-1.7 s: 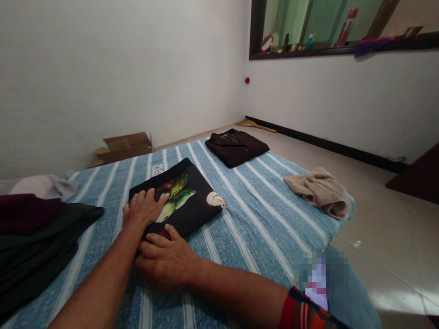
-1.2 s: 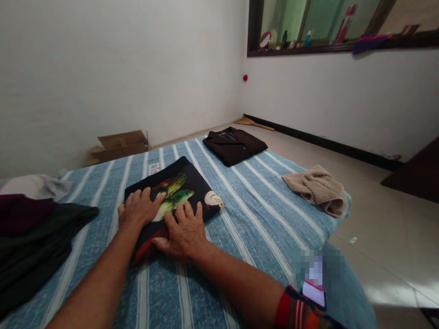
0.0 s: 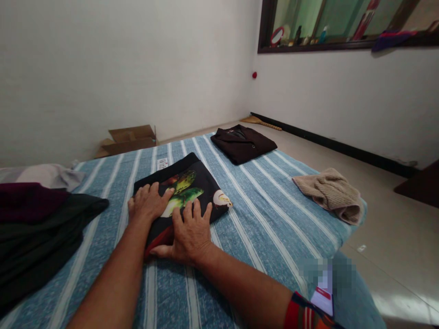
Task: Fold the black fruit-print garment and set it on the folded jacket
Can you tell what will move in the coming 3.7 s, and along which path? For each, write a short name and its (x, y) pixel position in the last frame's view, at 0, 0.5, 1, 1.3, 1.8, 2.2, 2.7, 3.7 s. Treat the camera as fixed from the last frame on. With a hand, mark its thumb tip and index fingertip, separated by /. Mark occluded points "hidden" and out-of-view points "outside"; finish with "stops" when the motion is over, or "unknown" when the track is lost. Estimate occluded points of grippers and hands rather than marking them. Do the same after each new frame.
black fruit-print garment: (181, 196) (181, 196) (181, 196) (181, 196) (181, 196) (173, 210) (175, 212) (170, 209)
left hand: (173, 189)/(157, 184) (169, 192)/(155, 187) (165, 196)/(152, 190) unknown
right hand: (146, 255)/(176, 208) (142, 262)/(172, 213) (164, 185)/(180, 168) (169, 190)/(184, 172) (169, 191)/(184, 172) (191, 179)/(198, 173) (204, 189)/(206, 198) (202, 192)/(200, 194)

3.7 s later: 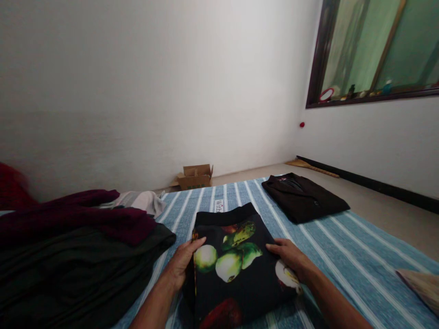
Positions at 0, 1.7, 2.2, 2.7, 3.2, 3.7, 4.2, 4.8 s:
black fruit-print garment: (237, 263) (245, 196) (250, 201) (250, 202) (250, 195) (259, 205) stops
left hand: (208, 240)/(210, 239) (223, 184)/(228, 187) (235, 196)/(233, 198) (233, 198)/(230, 199) (252, 205)/(247, 199) (266, 219)/(260, 211) (272, 286)/(265, 269) (269, 291)/(259, 270)
right hand: (265, 247)/(262, 248) (268, 194)/(266, 191) (270, 200)/(273, 198) (271, 202)/(276, 201) (261, 207)/(265, 207) (257, 276)/(263, 269) outside outside

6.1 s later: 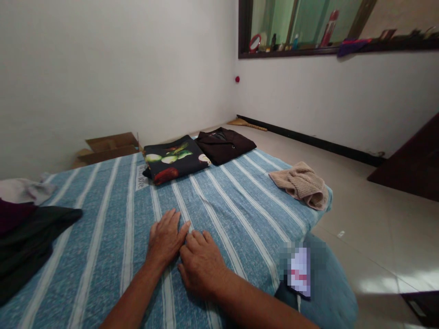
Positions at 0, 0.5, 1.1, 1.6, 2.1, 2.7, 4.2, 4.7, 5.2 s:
left hand: (185, 223)/(180, 214) (184, 232)/(181, 221) (101, 257)/(108, 245) outside outside outside unknown
right hand: (177, 267)/(180, 249) (181, 267)/(178, 266) (172, 243)/(174, 246) (175, 246)/(177, 242) (178, 246)/(181, 238) (180, 247)/(183, 239) (187, 244)/(186, 240) unknown

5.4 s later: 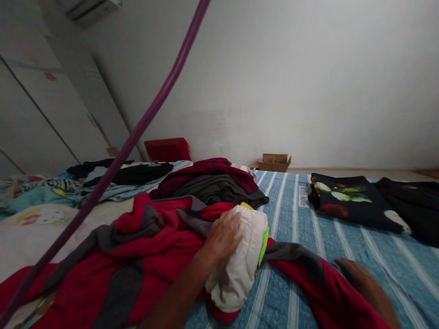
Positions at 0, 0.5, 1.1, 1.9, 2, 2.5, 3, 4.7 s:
red and gray fleece jacket: (147, 260) (156, 258) (165, 262) (248, 247) (258, 248) (245, 247) (244, 250) (236, 256)
yellow, green and white garment: (240, 254) (258, 256) (251, 226) hidden hidden hidden (394, 293) (409, 302)
left hand: (241, 235)/(242, 218) (272, 242)/(273, 231) (225, 243)/(240, 217) (285, 151)/(285, 160) (280, 165)/(277, 165) (279, 217)/(277, 208) (262, 230)/(267, 232) (215, 226)/(215, 212)
right hand: (337, 275)/(333, 265) (318, 275)/(307, 264) (320, 294)/(319, 255) (414, 280)/(400, 271) (395, 263)/(384, 258) (317, 298)/(310, 294) (389, 261)/(373, 252) (382, 273)/(370, 256)

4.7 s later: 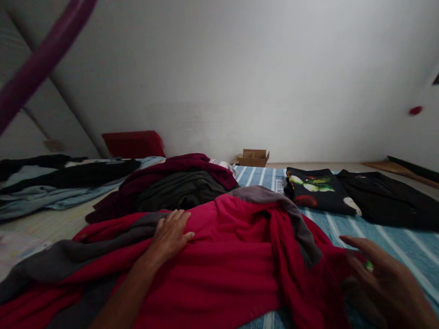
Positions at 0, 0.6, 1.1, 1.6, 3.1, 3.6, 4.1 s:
black fruit-print garment: (318, 190) (318, 190) (318, 190) (318, 190) (313, 181) stops
red and gray fleece jacket: (213, 260) (210, 253) (235, 265) (234, 262) (272, 225) stops
left hand: (189, 231)/(190, 215) (187, 177)/(191, 177) (228, 213)/(232, 205) unknown
right hand: (344, 257)/(335, 242) (326, 253)/(322, 237) unknown

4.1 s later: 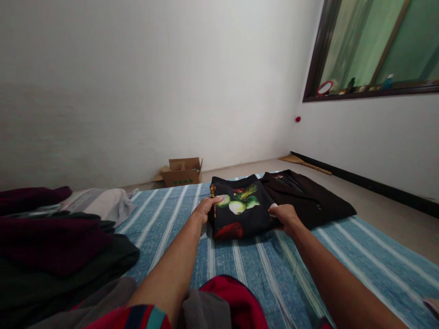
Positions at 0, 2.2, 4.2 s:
black fruit-print garment: (241, 207) (315, 192) (341, 234)
red and gray fleece jacket: (195, 307) (195, 307) outside
right hand: (269, 205)/(269, 210) (295, 205)/(297, 202) outside

